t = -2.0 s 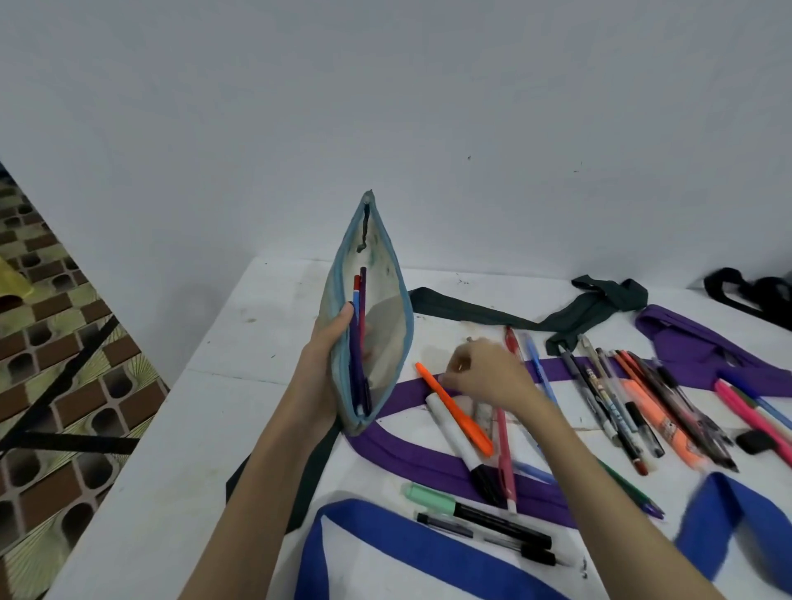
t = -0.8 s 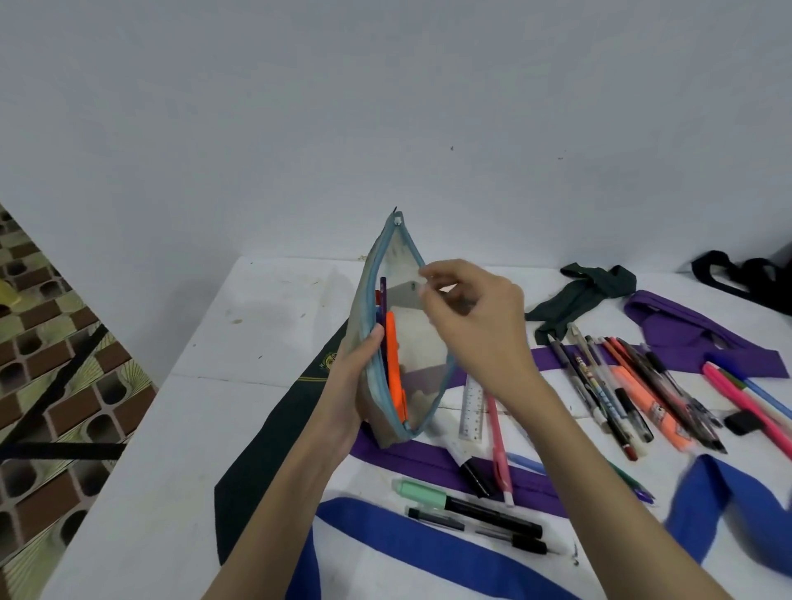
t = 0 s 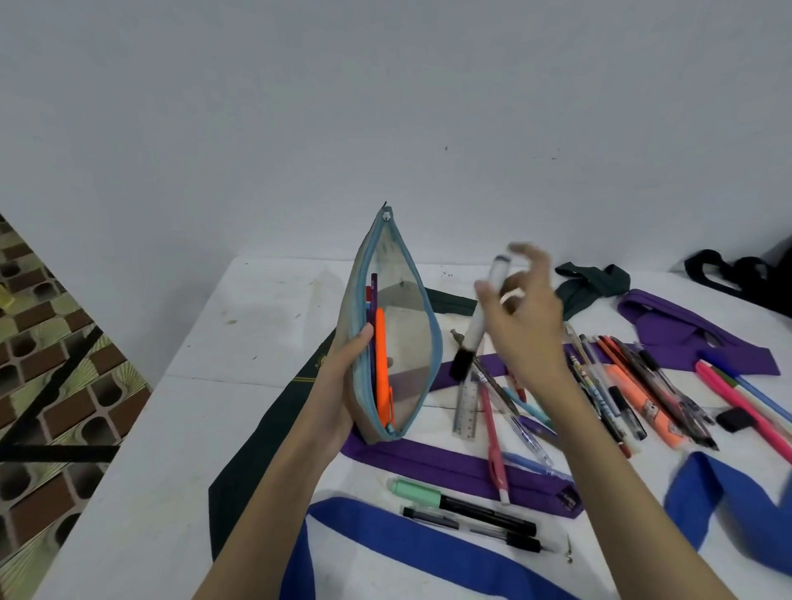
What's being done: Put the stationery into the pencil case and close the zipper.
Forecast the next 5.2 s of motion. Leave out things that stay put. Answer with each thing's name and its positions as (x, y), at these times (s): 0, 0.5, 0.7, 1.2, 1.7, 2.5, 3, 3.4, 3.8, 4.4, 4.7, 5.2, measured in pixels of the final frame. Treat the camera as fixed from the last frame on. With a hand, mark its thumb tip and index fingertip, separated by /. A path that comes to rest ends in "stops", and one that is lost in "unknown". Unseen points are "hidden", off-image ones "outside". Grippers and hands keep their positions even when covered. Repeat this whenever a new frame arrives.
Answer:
mesh pencil case with blue zipper: (390, 328) (404, 336) (398, 333) (390, 327) (393, 330) (411, 341) (409, 343) (430, 346) (437, 347) (422, 340) stops
slim bright orange highlighter: (382, 366) (400, 366) (387, 366) (379, 356) (379, 354) (395, 366) (396, 368) (413, 370) hidden hidden hidden hidden
white marker with black cap: (480, 318) (426, 353) (402, 361) (392, 361) (393, 362) (409, 370) (410, 370) (432, 376) (438, 376) (430, 359) (438, 365) (436, 368)
black marker with mint cap: (463, 507) (463, 507) (463, 507) (461, 509) (495, 374) hidden hidden hidden hidden (400, 347) (403, 349) (400, 342)
pink pen: (493, 442) (493, 442) (493, 442) (493, 442) (493, 442) (493, 442) (503, 381) (488, 331) (440, 359) (427, 357) (433, 356) hidden
clear pen with purple cap: (520, 427) (520, 427) (520, 427) (520, 427) (520, 427) (520, 427) (520, 427) (520, 427) (520, 427) (520, 427) (532, 431) (603, 261)
left hand: (369, 330)/(382, 318) (387, 334)/(406, 318) (386, 327)/(392, 314) (371, 324)/(385, 312) (375, 328)/(384, 313) (389, 338)/(402, 329) (395, 337)/(400, 329) (413, 343)/(417, 331) (431, 341)/(425, 321) (420, 332)/(416, 319) (415, 336)/(417, 317) (425, 336)/(408, 305)
right hand: (478, 275)/(499, 246) (409, 304)/(436, 247) (453, 292)/(469, 268) (405, 504)/(411, 477) (479, 321)/(486, 321) (486, 326)/(494, 341) (483, 350)/(493, 363) (456, 292)/(461, 306) (466, 314)/(480, 343) (487, 334)/(494, 351) (486, 370)/(496, 373) (604, 230)/(608, 236)

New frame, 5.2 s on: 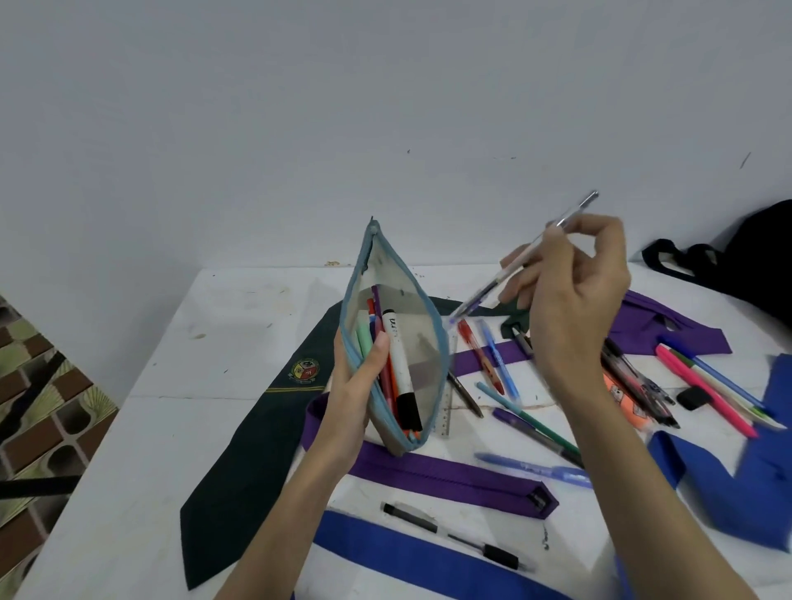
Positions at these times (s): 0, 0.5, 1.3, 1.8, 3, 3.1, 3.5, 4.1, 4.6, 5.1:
mesh pencil case with blue zipper: (394, 340) (417, 352) (400, 359) (402, 360) (403, 364) stops
white marker with black cap: (401, 370) (414, 380) (406, 379) (406, 380) (408, 375) (409, 376) (409, 375) (409, 375) (411, 374) hidden
black marker with mint cap: (369, 346) (382, 354) (377, 375) (378, 378) (384, 375) (385, 376) (385, 373) (384, 373) hidden hidden
clear pen with purple cap: (522, 257) (420, 370) (405, 366) (403, 368) hidden hidden hidden hidden hidden hidden
dark grey pen: (458, 386) (458, 386) (444, 339) (435, 308) hidden hidden hidden hidden hidden hidden
green pen with light blue end: (535, 423) (535, 423) (535, 423) (535, 423) (525, 419) (526, 417) (582, 420) (595, 264) (457, 343) (411, 346)
purple and grey pen: (538, 437) (538, 437) (538, 437) (538, 437) (538, 437) (538, 437) (546, 446) (536, 267) (389, 362) (386, 367)
left hand: (393, 339)/(376, 308) (405, 364)/(385, 327) (373, 364)/(383, 348) stops
right hand: (554, 226)/(556, 232) (436, 294)/(438, 298) (448, 361)/(456, 370) (443, 308)/(456, 219) (487, 407)/(490, 395) (481, 394)/(484, 389) (490, 398)/(508, 394) (580, 196)/(573, 209) (422, 288)/(424, 276) (412, 309)/(413, 246)

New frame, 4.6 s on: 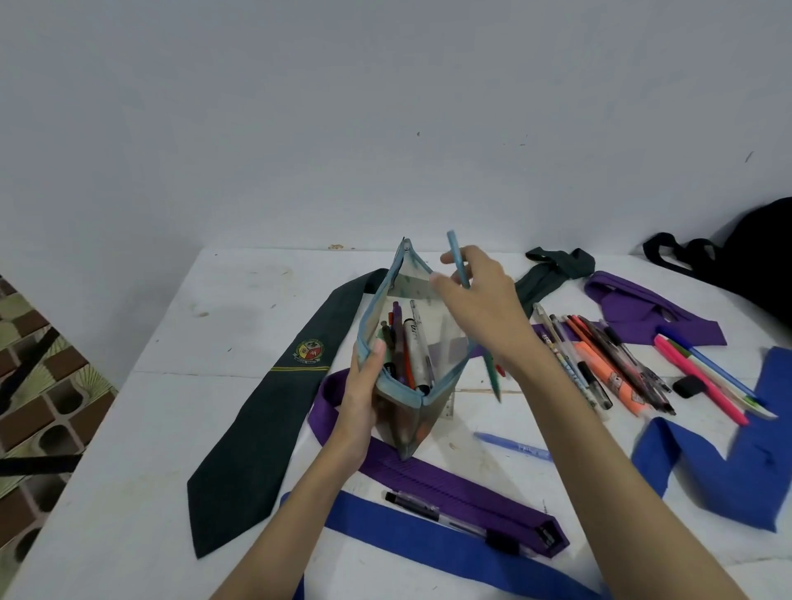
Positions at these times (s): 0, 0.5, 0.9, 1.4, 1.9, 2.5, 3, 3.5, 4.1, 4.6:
mesh pencil case with blue zipper: (412, 349) (409, 349) (409, 349) (388, 343) (391, 344) (406, 347) stops
green pen with light blue end: (475, 318) (429, 320) (406, 346) (393, 343) (395, 345) (407, 350) hidden hidden hidden hidden
purple and grey pen: (400, 340) (397, 345) (393, 347) (380, 347) (382, 346) (391, 347) hidden hidden hidden hidden
clear pen with black cap and grip: (455, 523) (455, 523) (455, 523) (455, 523) (470, 471) (415, 340) (406, 341) hidden hidden hidden
translucent light blue pen: (526, 449) (526, 449) (526, 449) (526, 449) (526, 449) (526, 449) (542, 456) (567, 250) (386, 350) (388, 351)
left hand: (384, 346)/(391, 330) (385, 341)/(391, 329) (384, 340)/(396, 328) (365, 333)/(386, 317) (368, 335)/(385, 319) (383, 342)/(388, 325) (380, 344)/(387, 328) (378, 344)/(384, 326) (378, 343)/(388, 325) (387, 339)/(390, 326)
right hand: (433, 268)/(434, 258) (422, 290)/(424, 227) (458, 264)/(444, 267) (398, 478)/(422, 468) (432, 428)/(451, 423) (424, 285)/(442, 306) (481, 443)/(493, 426) (603, 185)/(610, 192) (467, 262)/(464, 272) (444, 363)/(463, 368)

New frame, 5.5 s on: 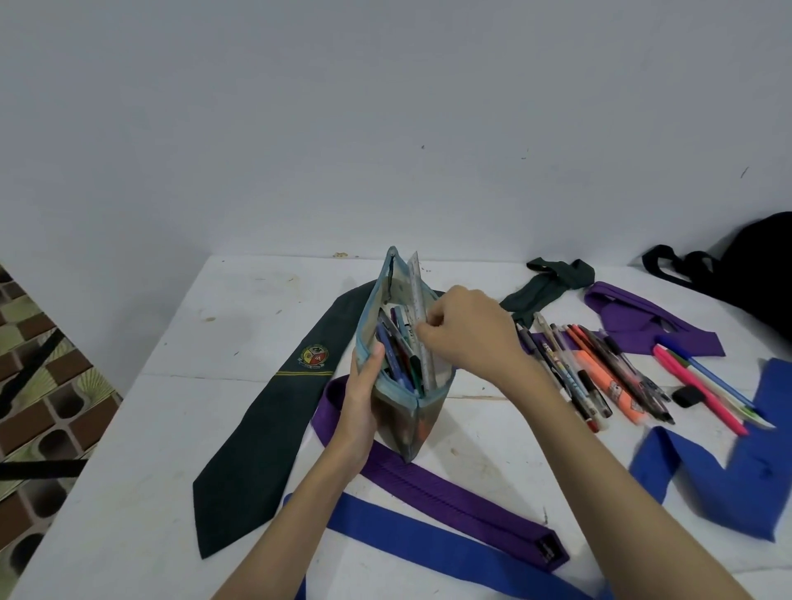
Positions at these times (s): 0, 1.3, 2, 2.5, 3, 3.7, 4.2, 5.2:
mesh pencil case with blue zipper: (405, 355) (437, 325) (435, 332) (429, 327) (430, 329) (430, 334) stops
clear plastic ruler: (422, 324) (438, 318) (436, 319) (433, 317) (435, 316) hidden hidden hidden
translucent red pen: hidden (520, 296) (432, 323) (426, 321) (429, 319) (429, 320) (432, 321) hidden
blue pen with clear tip: (503, 346) (503, 346) (503, 346) (497, 348) (468, 270) hidden hidden hidden
grey pen with black cap: (544, 366) hidden hidden hidden hidden hidden (537, 359) (430, 322)
left hand: (389, 344)/(395, 330) (420, 326)/(432, 313) (418, 323)/(421, 312) (416, 323)/(425, 315) (409, 323)/(427, 312) (419, 317)/(425, 317) (423, 321)/(421, 319) (425, 322)/(421, 316)
right hand: (425, 321)/(445, 339) (514, 295)/(510, 312) (474, 273)/(469, 289) (490, 348)/(501, 350) (456, 284)/(484, 208) (436, 287)/(421, 286) (524, 351)/(538, 344) (432, 301)/(416, 297)

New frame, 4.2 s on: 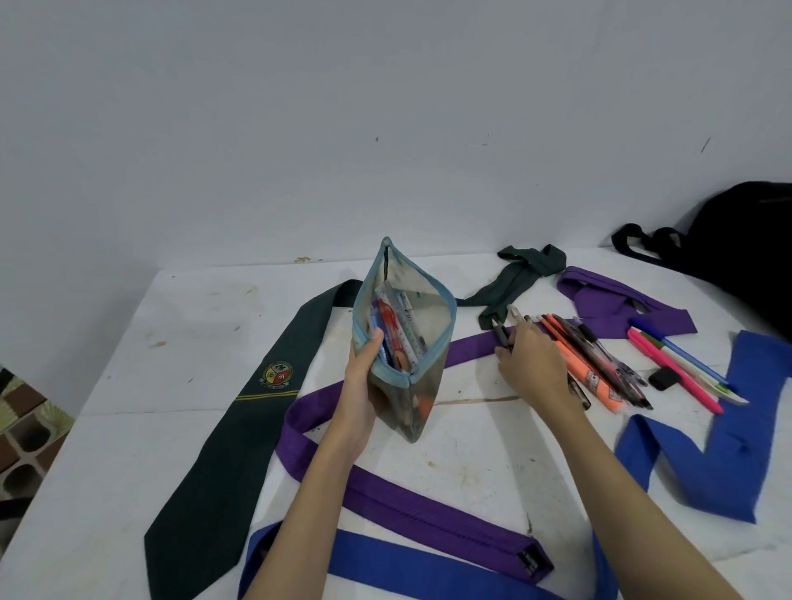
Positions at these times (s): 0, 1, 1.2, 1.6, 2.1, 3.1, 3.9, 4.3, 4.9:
mesh pencil case with blue zipper: (403, 340) (404, 343) (404, 342) (458, 339) (456, 341) (461, 344) stops
grey pen with black cap: (514, 353) (396, 329) (400, 332) hidden hidden hidden hidden hidden hidden
black pencil with red eraser: hidden (535, 378) (537, 360) (540, 318) (545, 245) (469, 331) (469, 332) (467, 332) hidden
beige pen: (545, 360) (545, 360) (545, 360) (545, 360) (545, 360) (545, 360) (553, 291) (501, 307) (467, 324)
patterned pencil: (546, 373) (546, 373) (546, 373) (546, 373) (546, 373) (546, 373) (580, 324) (533, 302) (491, 272)
left hand: (388, 330)/(390, 323) (391, 330)/(389, 320) (386, 337)/(389, 322) (453, 340)/(442, 319) (447, 341)/(439, 322) (444, 339)/(436, 323) (441, 340)/(437, 322) (447, 341)/(438, 324) (451, 343)/(440, 323)
right hand: (499, 346)/(513, 338) (396, 307)/(380, 303) (482, 280)/(468, 273) (522, 355)/(526, 354) (541, 235)/(594, 174) (540, 280)/(539, 286) (561, 303)/(553, 310) (506, 288)/(500, 297) (485, 235)/(493, 229)

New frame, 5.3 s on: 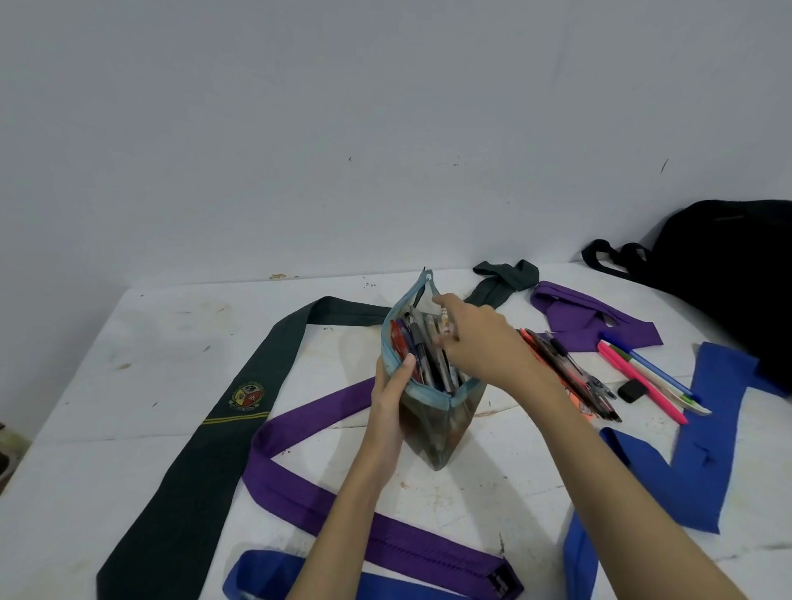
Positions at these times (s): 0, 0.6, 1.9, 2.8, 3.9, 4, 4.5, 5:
mesh pencil case with blue zipper: (433, 370) (434, 367) (433, 367) (485, 376) (548, 387) stops
white pen with black grip: (534, 384) (534, 384) (432, 357) hidden hidden hidden hidden hidden
thick peach highlighter: hidden hidden hidden (641, 324) (612, 383) (613, 382) (617, 383) (608, 375)
clear ballpoint with black grip: hidden hidden hidden (616, 389) (583, 370) (582, 370) (657, 294) (548, 371)
left hand: (423, 361)/(415, 341) (416, 361)/(412, 341) (415, 361)/(409, 344) (481, 370)/(479, 354) (543, 385)/(546, 369) (544, 384)/(544, 367) (554, 382)/(547, 365) (551, 381)/(538, 364)
right hand: (437, 328)/(430, 292) (473, 297)/(468, 297) (472, 302)/(463, 306) (609, 320)/(644, 266) (577, 375)/(583, 364) (582, 369)/(581, 360) (641, 297)/(659, 258) (569, 320)/(554, 320)

